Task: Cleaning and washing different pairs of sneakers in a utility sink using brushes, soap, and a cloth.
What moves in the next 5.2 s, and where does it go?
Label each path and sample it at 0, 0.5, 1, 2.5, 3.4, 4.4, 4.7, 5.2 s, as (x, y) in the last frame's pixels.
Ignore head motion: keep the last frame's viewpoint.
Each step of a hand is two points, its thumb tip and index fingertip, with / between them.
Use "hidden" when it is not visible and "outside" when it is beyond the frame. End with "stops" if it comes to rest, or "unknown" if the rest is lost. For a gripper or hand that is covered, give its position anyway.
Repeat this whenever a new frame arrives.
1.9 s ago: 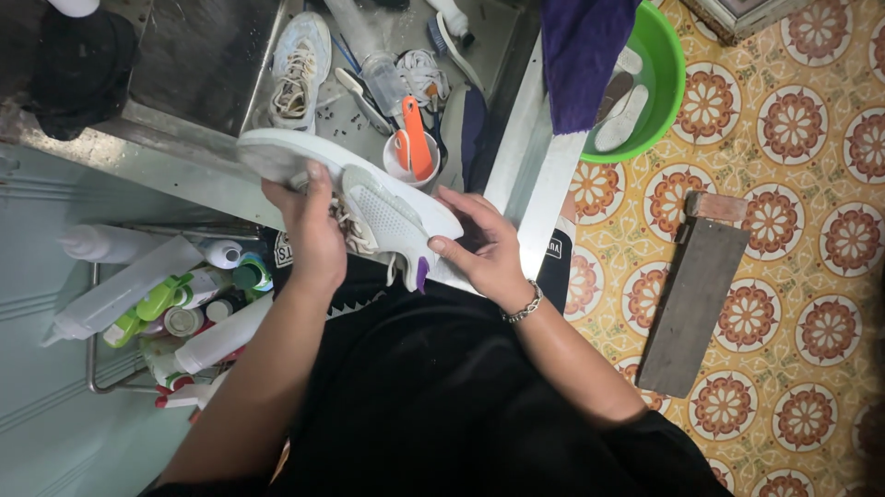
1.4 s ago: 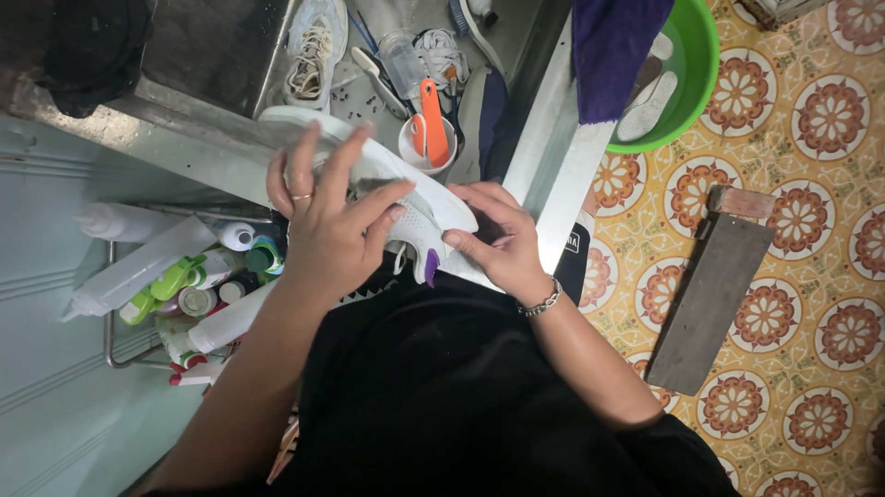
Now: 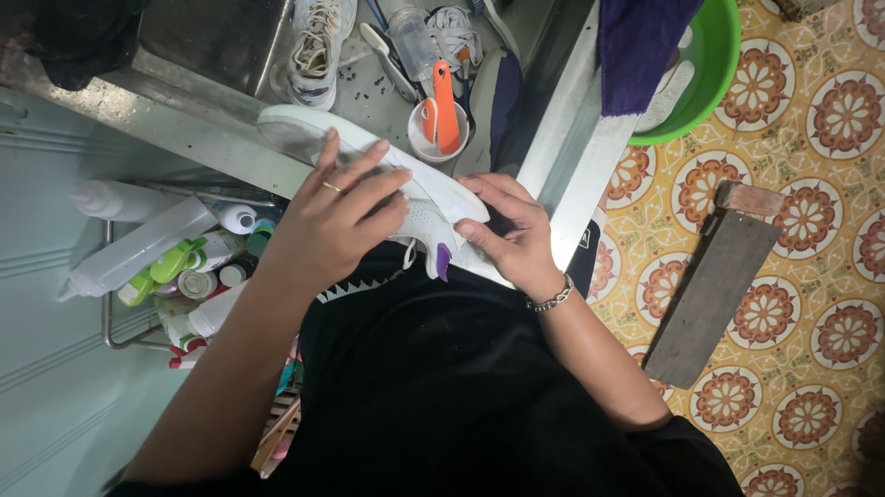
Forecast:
white sneaker with purple heel tab: (382, 177) (379, 175) (377, 175) (394, 186) stops
left hand: (394, 216)/(392, 207) (406, 192)/(400, 187) (407, 197)/(405, 184) (396, 180)/(403, 187) (406, 183)/(404, 187) (403, 201)/(412, 170) (408, 197)/(412, 174) (417, 209)/(417, 167)

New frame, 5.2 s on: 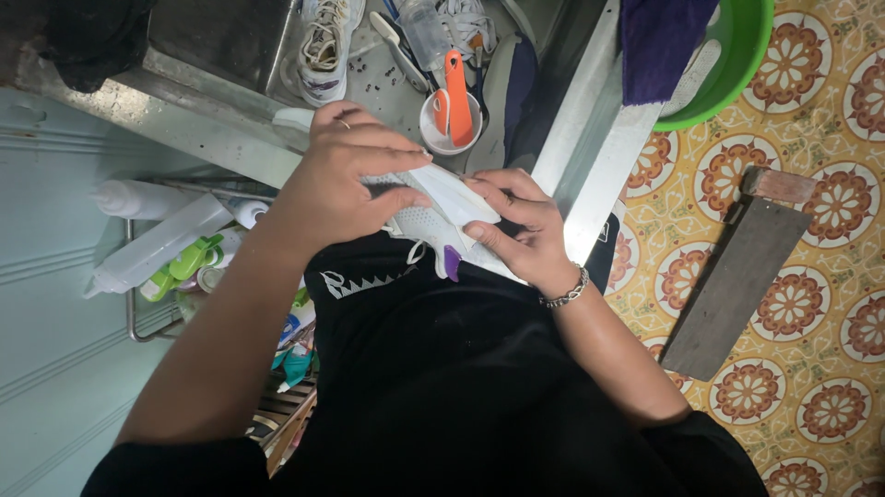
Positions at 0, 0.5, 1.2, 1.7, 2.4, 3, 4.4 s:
white sneaker with purple heel tab: (401, 188) (399, 189) (390, 196) (395, 197) (389, 204) (411, 164) (428, 158)
left hand: (425, 209)/(424, 167) (430, 199)/(423, 164) (364, 181)/(375, 161) (364, 170)/(363, 161) (354, 170)/(356, 162) (291, 145)/(286, 78) (394, 140)/(335, 92)
right hand: (467, 233)/(467, 188) (470, 225)/(471, 182) (477, 229)/(478, 186) (475, 229)/(475, 186) (423, 306)/(460, 166) (529, 186)/(501, 139) (486, 179)/(501, 146)

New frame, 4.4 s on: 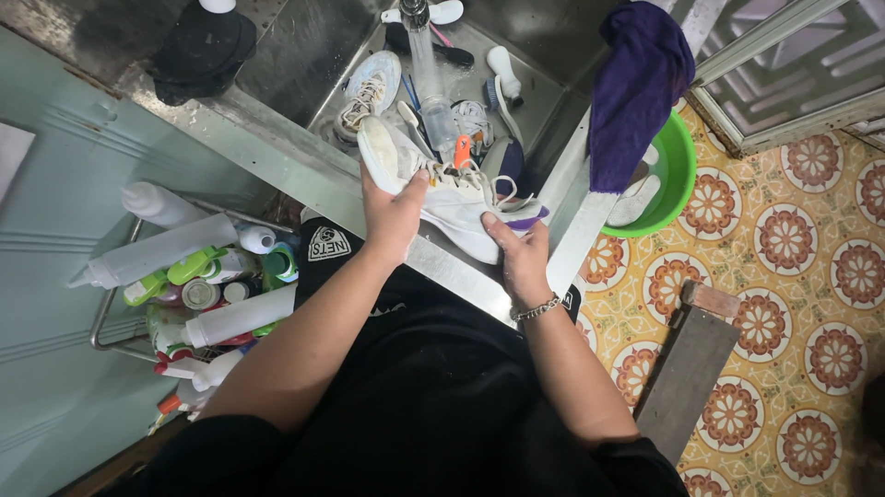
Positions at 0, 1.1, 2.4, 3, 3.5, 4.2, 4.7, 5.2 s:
white sneaker with purple heel tab: (445, 196) (450, 166) (418, 95) (446, 81) (517, 29) (499, 82) (460, 131) (382, 174)
left hand: (424, 176)/(385, 136) (426, 179)/(392, 132) (405, 61)/(412, 53) (409, 63)/(408, 46) unknown
right hand: (488, 218)/(500, 199) (518, 196)/(510, 182) (422, 91)/(429, 93) (436, 65)/(458, 75) (493, 49)/(531, 41) (501, 95)/(517, 75) (487, 134)/(479, 109) (439, 173)/(436, 154)

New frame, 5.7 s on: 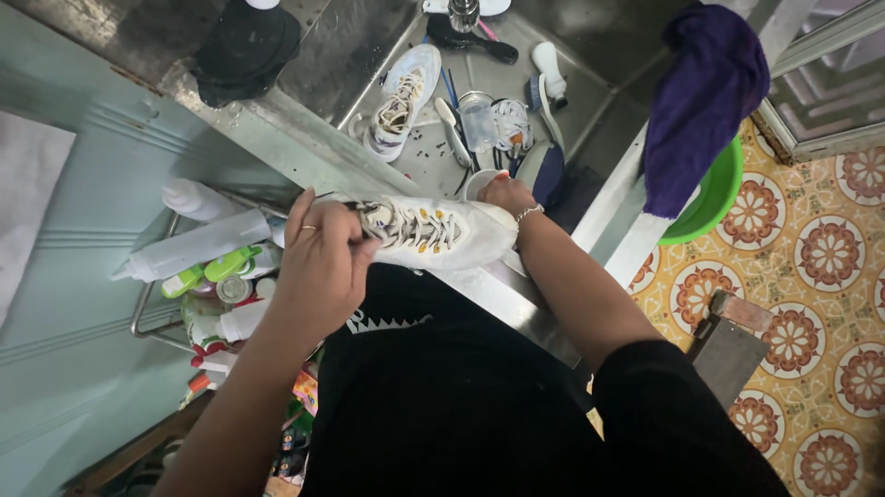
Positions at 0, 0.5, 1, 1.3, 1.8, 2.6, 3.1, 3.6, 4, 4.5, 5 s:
white sneaker with purple heel tab: (422, 232) (413, 220) (410, 230) (414, 217) (459, 205) (497, 225) stops
orange scrub brush: (501, 179) (498, 164) (497, 164) (497, 166) (578, 161) (534, 237) (535, 241) (533, 238) (514, 260) (545, 229) (548, 241)
left hand: (383, 250)/(359, 235) (383, 218)/(374, 200) (389, 228)/(375, 235) (382, 212)/(395, 205) (395, 221)/(432, 212) (465, 229)/(486, 211) (460, 228)/(481, 210) (455, 229)/(471, 211) (451, 224)/(467, 206) (452, 225)/(473, 209) (449, 225)/(462, 206)
right hand: (484, 209)/(489, 205) (483, 200)/(488, 196) (472, 195)/(480, 188) (473, 195)/(470, 186) (566, 176)/(587, 147) (522, 250)/(542, 233) (526, 253)/(538, 230) (531, 247)/(539, 230) (516, 267)/(521, 248) (533, 247)/(545, 219) (531, 258)/(545, 237)

